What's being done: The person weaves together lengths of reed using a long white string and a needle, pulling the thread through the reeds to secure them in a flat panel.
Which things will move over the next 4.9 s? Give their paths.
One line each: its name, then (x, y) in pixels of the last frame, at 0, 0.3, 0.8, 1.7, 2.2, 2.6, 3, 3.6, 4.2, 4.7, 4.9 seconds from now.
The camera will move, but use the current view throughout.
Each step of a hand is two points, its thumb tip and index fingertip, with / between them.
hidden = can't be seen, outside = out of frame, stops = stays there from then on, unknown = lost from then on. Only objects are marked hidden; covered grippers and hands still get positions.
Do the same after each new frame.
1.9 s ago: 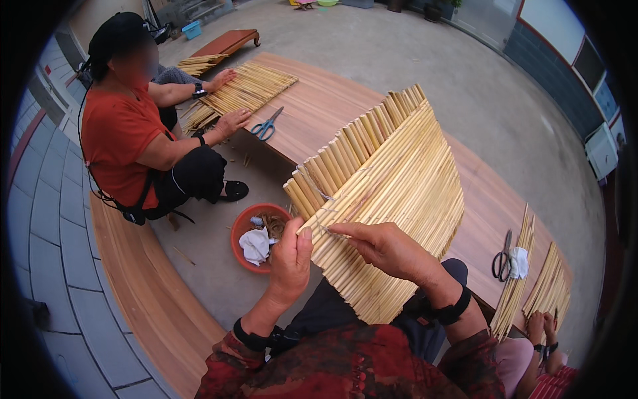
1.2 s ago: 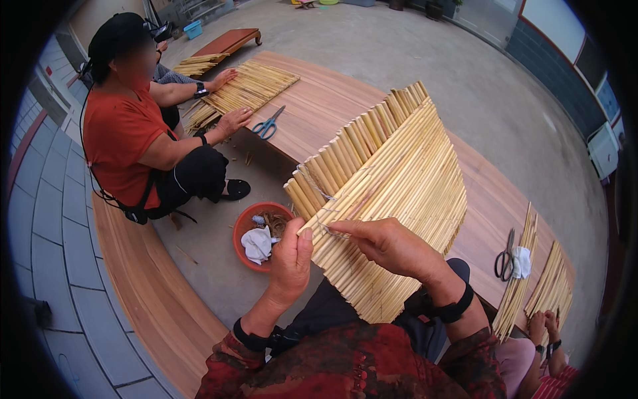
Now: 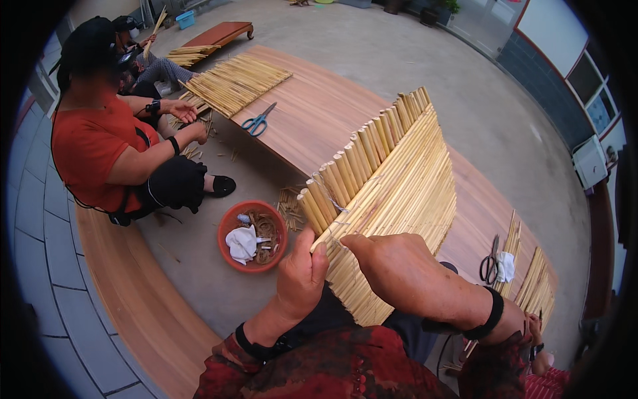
woven reed panel: (384, 201) (375, 198) (369, 199) (367, 199) (366, 198) (368, 200) (369, 202) (372, 202) (389, 203) (387, 213) (398, 206)
long white string: (334, 237) (334, 235) (334, 239) (331, 239) hidden hidden hidden hidden hidden (360, 249) (402, 277)
left hand: (323, 247)/(315, 223) (326, 247)/(316, 220) (326, 243)/(316, 211) (324, 241)/(315, 209) (323, 241)/(316, 208) (323, 240)/(314, 207) (325, 241)/(315, 206) (325, 240)/(315, 207) (323, 243)/(317, 208) (324, 234)/(326, 210) (308, 220)/(327, 206)
right hand: (367, 261)/(351, 241) (365, 266)/(352, 245) (369, 265)/(364, 249) (359, 260)/(356, 251) (349, 254)/(347, 245) (337, 238)/(344, 227) (340, 239)/(347, 227) (337, 233)/(342, 221) (320, 241)/(336, 201) (373, 269)/(393, 233) (330, 297)/(356, 253)

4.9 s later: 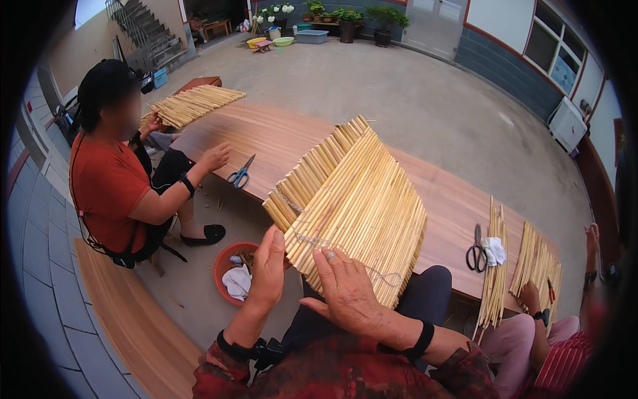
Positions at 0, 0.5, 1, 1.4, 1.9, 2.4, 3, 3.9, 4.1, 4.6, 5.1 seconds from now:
woven reed panel: (349, 207) (407, 223) (443, 215) (432, 215) (397, 202) (391, 202) (367, 212) (352, 216) (351, 224) (362, 230) (395, 227)
metal sewing needle: hidden hidden (420, 222) (397, 217) (355, 203) (375, 190) (402, 171) (339, 234) (350, 240) hidden hidden
long white string: (369, 269) (436, 259) (430, 198) (401, 188) (351, 195) (354, 198) (358, 202) (352, 266) (356, 228) (322, 238) (398, 281)
left hand: (275, 231)/(291, 221) (324, 236)/(332, 219) (360, 248)/(365, 179) (376, 215)/(378, 194) (327, 208)/(332, 194) (326, 209)/(326, 202) (305, 208)/(306, 200) (294, 232)/(310, 212) (320, 238)/(328, 214) (300, 236)/(303, 231) (286, 230)/(291, 232)
right hand: (307, 300)/(320, 253) (390, 272)/(387, 242) (481, 195)/(476, 180) (451, 168)/(445, 146) (364, 210)/(368, 203) (343, 217)/(339, 204) (409, 182)/(399, 195) (344, 239)/(348, 237) (358, 249)/(362, 247) (373, 263)/(373, 261) (424, 265)/(423, 266)

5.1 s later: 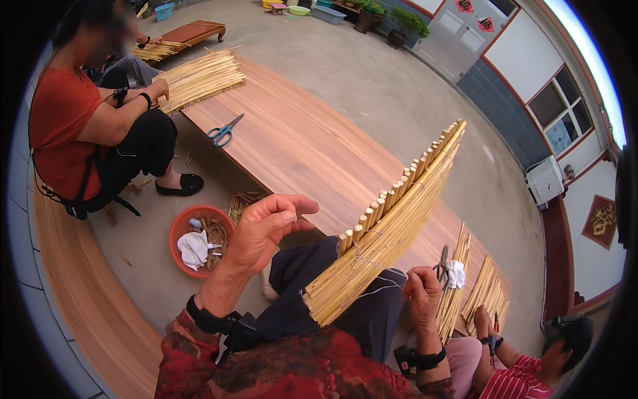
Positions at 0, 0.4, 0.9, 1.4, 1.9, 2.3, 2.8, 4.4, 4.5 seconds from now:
woven reed panel: (389, 229) (384, 231) (366, 215) (364, 211) stops
metal sewing needle: hidden hidden hidden hidden (300, 241) (317, 232) (330, 220) (309, 232) (309, 234)
long white string: (381, 284) (382, 294) (344, 262) (302, 242) (293, 230) (304, 223) (321, 220) (300, 225) (299, 227)
left hand: (291, 211)/(296, 214) (332, 270)/(343, 226) (297, 242)/(300, 218) (288, 231)/(295, 218) (291, 225)/(295, 205) (291, 223)/(294, 203) (290, 221)/(291, 201) (280, 226)/(286, 219) (280, 226)/(287, 218)
right hand: (410, 274)/(408, 275) (414, 277)/(412, 279) (409, 243)/(403, 240) (327, 246)/(316, 249) (308, 244)/(312, 236) (333, 235)/(331, 238) (347, 226)/(333, 216) (319, 239)/(324, 235) (320, 240)/(325, 235)

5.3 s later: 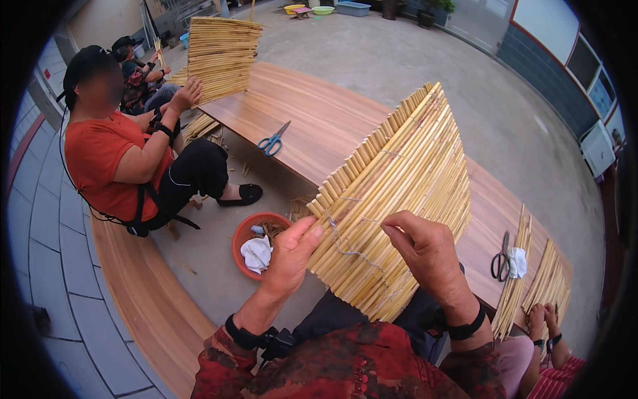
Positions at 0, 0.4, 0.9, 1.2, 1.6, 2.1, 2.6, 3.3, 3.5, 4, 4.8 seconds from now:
woven reed panel: (396, 202) (396, 204) (390, 206) (431, 214) (412, 209) (412, 200) (411, 200) (413, 202) stops
metal sewing needle: (371, 221) (341, 223) (360, 223) (407, 248) (388, 236) (358, 228) (359, 227) (362, 229) (363, 229) (365, 232) (369, 233)
long white string: (357, 255) (345, 247) (352, 257) (393, 271) (375, 264) (362, 251) (363, 251) (365, 255) (367, 255) (368, 257) (371, 261)
left hand: (319, 228)/(331, 219) (321, 230)/(333, 216) (330, 248)/(326, 223) (379, 288)/(378, 241) (345, 245)/(353, 223) (322, 229)/(336, 216) (322, 232)/(336, 218) (327, 234)/(340, 220) (329, 235)/(341, 219) (332, 237)/(341, 222) (336, 238)/(347, 221)
right hand: (389, 231)/(390, 225) (359, 240)/(354, 228) (377, 232)/(375, 230) (425, 261)/(423, 257) (404, 255)/(400, 244) (377, 248)/(374, 233) (379, 249)/(373, 234) (382, 249)/(376, 233) (385, 250)/(378, 233) (390, 252)/(381, 236) (397, 256)/(385, 238)

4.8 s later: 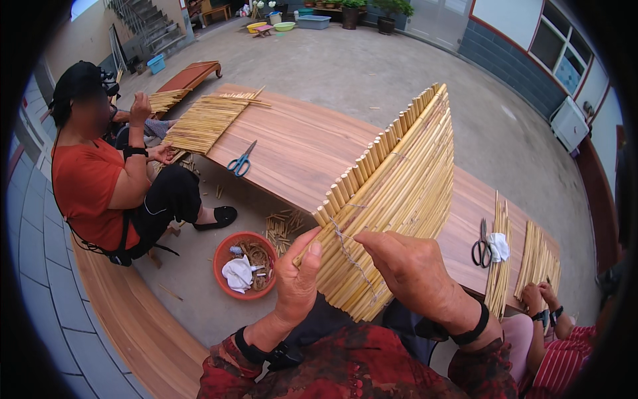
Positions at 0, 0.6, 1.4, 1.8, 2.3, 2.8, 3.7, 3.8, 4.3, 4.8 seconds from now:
woven reed panel: (389, 203) (390, 202) (390, 203) (389, 203) (390, 203) (390, 203) (418, 212) (416, 214) (419, 215) (436, 216)
metal sewing needle: (347, 235) (347, 236) (347, 237) (346, 237) (347, 236) (348, 237) (389, 268) (393, 270) (404, 271) (414, 269)
long white string: (353, 262) (355, 262) (354, 262) (354, 263) (354, 263) (355, 264) (396, 299) (398, 300) (401, 307) (406, 308)
right hand: (378, 254)/(363, 237) (372, 253)/(364, 237) (372, 254)/(363, 239) (373, 253)/(363, 239) (374, 255)/(364, 239) (373, 255)/(365, 240) (417, 287)/(403, 267) (421, 286)/(408, 271) (429, 288)/(414, 273) (423, 292)/(426, 269)

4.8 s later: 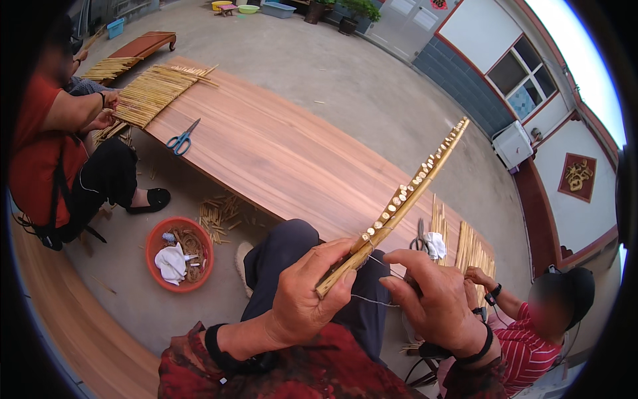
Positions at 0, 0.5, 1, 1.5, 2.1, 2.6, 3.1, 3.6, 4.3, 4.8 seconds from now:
woven reed panel: (402, 209) (412, 241) (413, 247) (412, 247) (414, 242) (434, 245) (445, 213) (445, 213) (446, 217) (446, 210)
metal sewing needle: (377, 260) hidden hidden hidden hidden hidden hidden hidden (413, 260) (407, 251)
long white string: (371, 299) (417, 319) hidden hidden hidden hidden (419, 272) (406, 299) (409, 283) (407, 296)
left hand: (354, 277)/(353, 244) (407, 312)/(403, 264) (408, 320)/(412, 276) (407, 320)/(410, 277) (420, 328)/(424, 276) (420, 347)/(447, 280) (401, 286)/(404, 244) (396, 272)/(400, 243) (390, 271)/(392, 242) (391, 270)/(395, 240)
right hand: (386, 283)/(390, 261) (444, 307)/(436, 290) (443, 318)/(438, 304) (438, 315)/(433, 303) (445, 305)/(443, 299) (461, 306)/(462, 297) (460, 254)/(457, 243) (414, 264)/(418, 256) (446, 270)/(451, 258) (413, 262)/(417, 258)

